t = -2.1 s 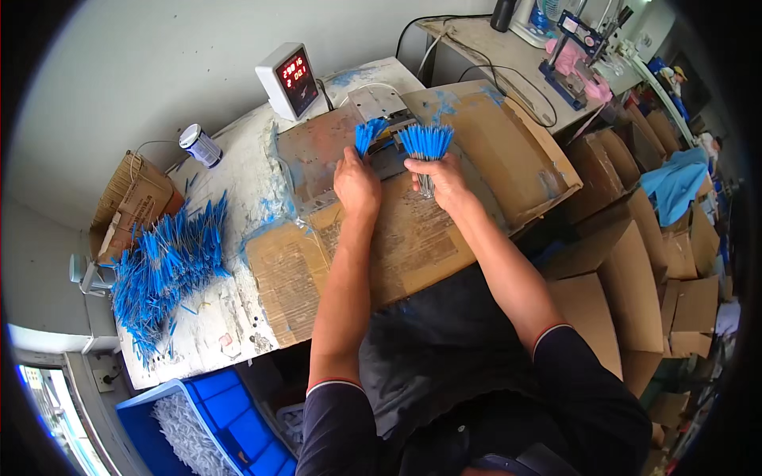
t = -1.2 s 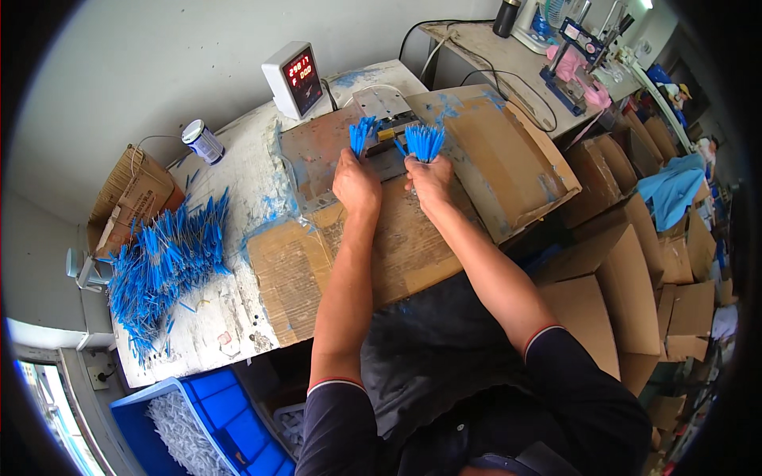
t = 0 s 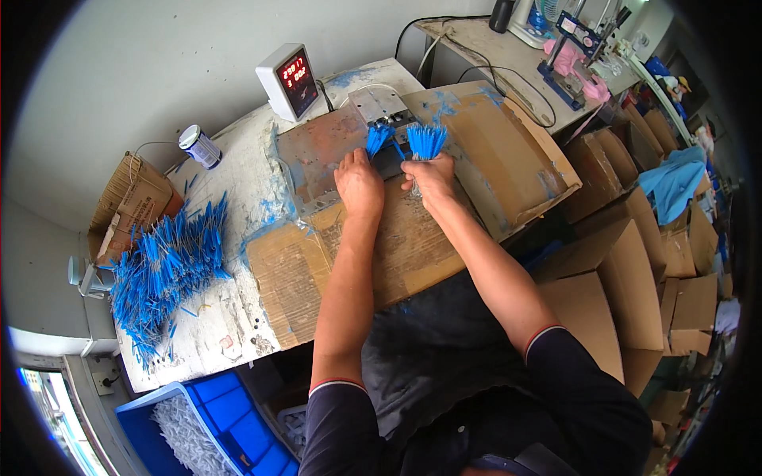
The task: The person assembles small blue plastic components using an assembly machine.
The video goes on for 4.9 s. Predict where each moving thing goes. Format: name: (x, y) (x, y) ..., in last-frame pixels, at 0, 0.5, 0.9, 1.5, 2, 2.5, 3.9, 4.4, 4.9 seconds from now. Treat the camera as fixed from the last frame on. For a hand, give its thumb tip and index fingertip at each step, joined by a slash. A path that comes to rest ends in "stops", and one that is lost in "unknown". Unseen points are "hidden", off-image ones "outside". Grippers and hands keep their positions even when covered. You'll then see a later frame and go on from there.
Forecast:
small bundle of blue-tipped metal pins: (376, 140) (345, 138) (347, 138) (354, 140) (365, 141) (353, 139) (366, 141) (357, 135) (362, 135)
large bundle of blue-tipped metal pins: (426, 146) (418, 140) (418, 142) (421, 145) (423, 150) (420, 142) (425, 147) (411, 153) (409, 161)
left hand: (367, 164)/(365, 160) (347, 157)/(340, 164) (350, 158)/(342, 162) (352, 160)/(347, 163) (362, 158)/(354, 159) (351, 161)/(346, 162) (363, 161)/(357, 161) (362, 156)/(356, 159) (371, 151)/(369, 151)
right hand: (402, 162)/(411, 160) (398, 158)/(404, 156) (399, 159)/(403, 156) (402, 154)/(406, 153) (405, 164)/(411, 162) (400, 158)/(407, 155) (407, 159)/(409, 160) (400, 167)/(401, 170) (394, 177)/(395, 174)

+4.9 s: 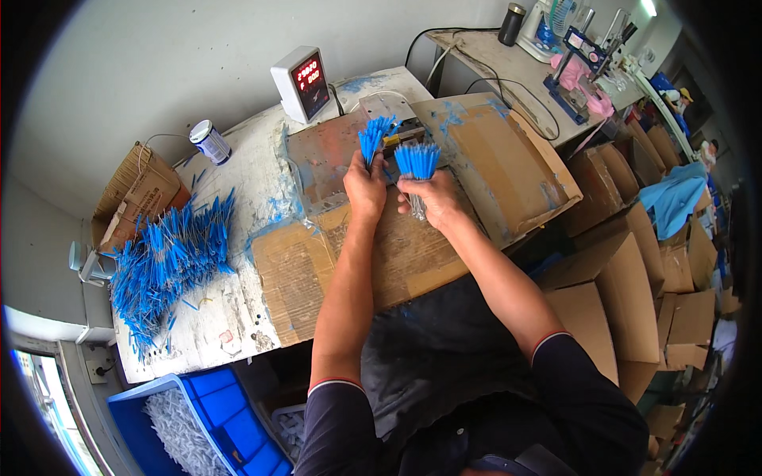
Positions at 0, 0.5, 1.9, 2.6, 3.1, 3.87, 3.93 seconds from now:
large bundle of blue-tipped metal pins: (417, 167) (436, 153) (432, 155) (425, 157) (418, 147) (434, 150) (432, 152)
left hand: (379, 156)/(377, 156) (370, 152)/(372, 159) (372, 163)/(362, 161) (369, 164)/(362, 164) (371, 166)/(361, 165) (368, 166)/(365, 160) (369, 166)/(365, 160)
right hand: (401, 182)/(402, 180) (415, 165)/(419, 162) (415, 164)/(419, 162) (411, 172)/(416, 170) (404, 164)/(410, 163) (413, 159)/(416, 160) (414, 161)/(416, 161)

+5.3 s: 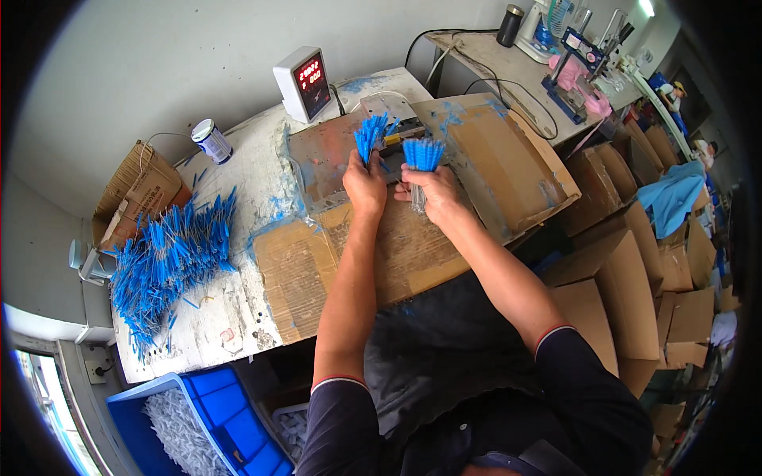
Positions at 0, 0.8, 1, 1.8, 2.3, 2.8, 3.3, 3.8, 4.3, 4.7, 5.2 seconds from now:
small bundle of blue-tipped metal pins: (368, 138) (353, 140) (358, 140) (380, 148) (357, 149) (329, 176) (361, 172) (362, 159) (360, 155) (337, 157) (354, 155)
large bundle of blue-tipped metal pins: (421, 159) (426, 150) (428, 150) (444, 160) (439, 164) (431, 163) (414, 174) (457, 157) (441, 156) (433, 153) (433, 153)
left hand: (374, 153)/(371, 156) (362, 153)/(357, 159) (363, 157)/(355, 159) (374, 168)/(368, 158) (361, 166)/(356, 163) (349, 174)/(349, 171) (384, 173)/(384, 174) (383, 160)/(385, 164) (379, 156)/(377, 156) (352, 154)/(353, 156) (359, 162)/(354, 157)
right hand: (405, 172)/(405, 169) (409, 164)/(413, 163) (409, 162)/(413, 162) (426, 170)/(427, 169) (419, 172)/(419, 168) (415, 173)/(414, 167) (402, 189)/(402, 185) (435, 162)/(435, 163) (420, 173)/(426, 170) (414, 166)/(419, 163) (414, 162)/(418, 161)

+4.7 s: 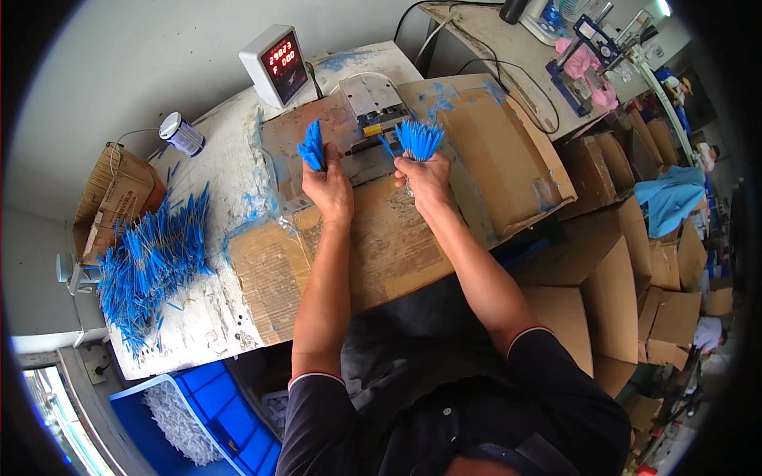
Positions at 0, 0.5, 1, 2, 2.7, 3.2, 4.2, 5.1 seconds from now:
small bundle of blue-tipped metal pins: (313, 150) (333, 146) (363, 145) (336, 141) (343, 143) (363, 146) (315, 146) (326, 144)
large bundle of blue-tipped metal pins: (419, 145) (420, 145) (422, 154) (414, 141) (417, 143) (421, 147) (435, 155) (418, 144)
left hand: (329, 146)/(330, 148) (337, 154)/(332, 148) (355, 162)/(351, 152) (339, 162)/(330, 154) (343, 162)/(335, 151) (354, 162)/(349, 150) (335, 145)/(332, 142) (339, 144)/(339, 144)

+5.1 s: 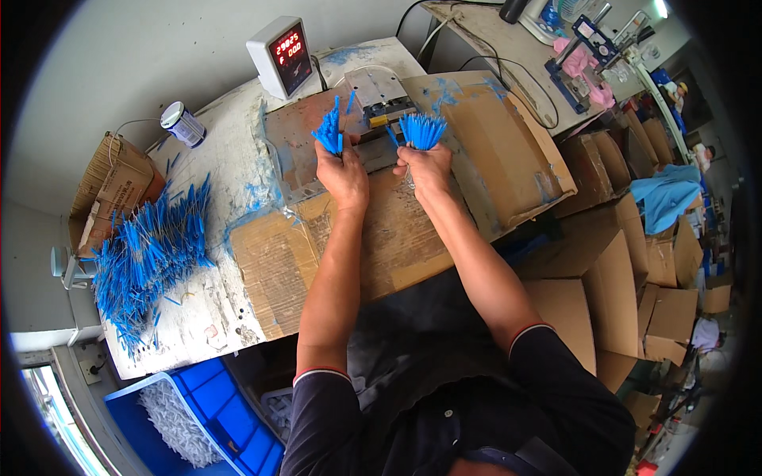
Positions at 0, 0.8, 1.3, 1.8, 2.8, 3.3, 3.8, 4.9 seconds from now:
small bundle of blue-tipped metal pins: (330, 134) (356, 131) (373, 135) (357, 131) (327, 136) (358, 128) (368, 131) (346, 129)
large bundle of blue-tipped metal pins: (421, 136) (425, 138) (419, 145) (407, 150) (419, 132) (420, 134) (421, 139) (417, 130)
left hand: (343, 134)/(343, 135) (355, 151)/(349, 142) (364, 150)/(358, 141) (374, 138)/(372, 136) (344, 136)/(341, 135) (355, 149)/(348, 141) (359, 148)/(354, 139) (349, 151)/(344, 140)
right hand: (399, 147)/(404, 145) (404, 146)/(409, 143) (401, 156)/(403, 154) (394, 164)/(393, 162) (396, 142)/(402, 141) (399, 142)/(405, 140) (399, 150)/(404, 146) (394, 144)/(401, 141)

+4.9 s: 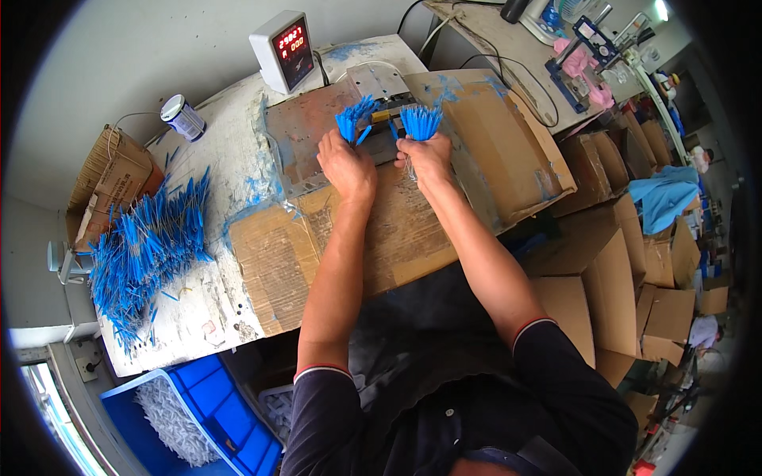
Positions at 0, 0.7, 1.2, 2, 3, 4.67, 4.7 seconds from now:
small bundle of blue-tipped metal pins: (350, 124) (370, 127) (369, 127) (366, 126) (362, 122) (345, 126) (338, 126)
large bundle of blue-tipped metal pins: (420, 126) (428, 132) (423, 132) (420, 127) (423, 138) (410, 141) (413, 139)
left hand: (353, 145)/(347, 135) (362, 145)/(356, 134) (360, 145)/(356, 136) (357, 146)/(352, 134) (361, 144)/(359, 138) (365, 132)/(364, 132) (359, 130)/(358, 131)
right hand: (398, 139)/(404, 137) (406, 142)/(412, 139) (403, 149)/(409, 146) (399, 135)/(404, 136) (402, 146)/(401, 146) (390, 156)/(396, 150) (393, 154)/(400, 149)

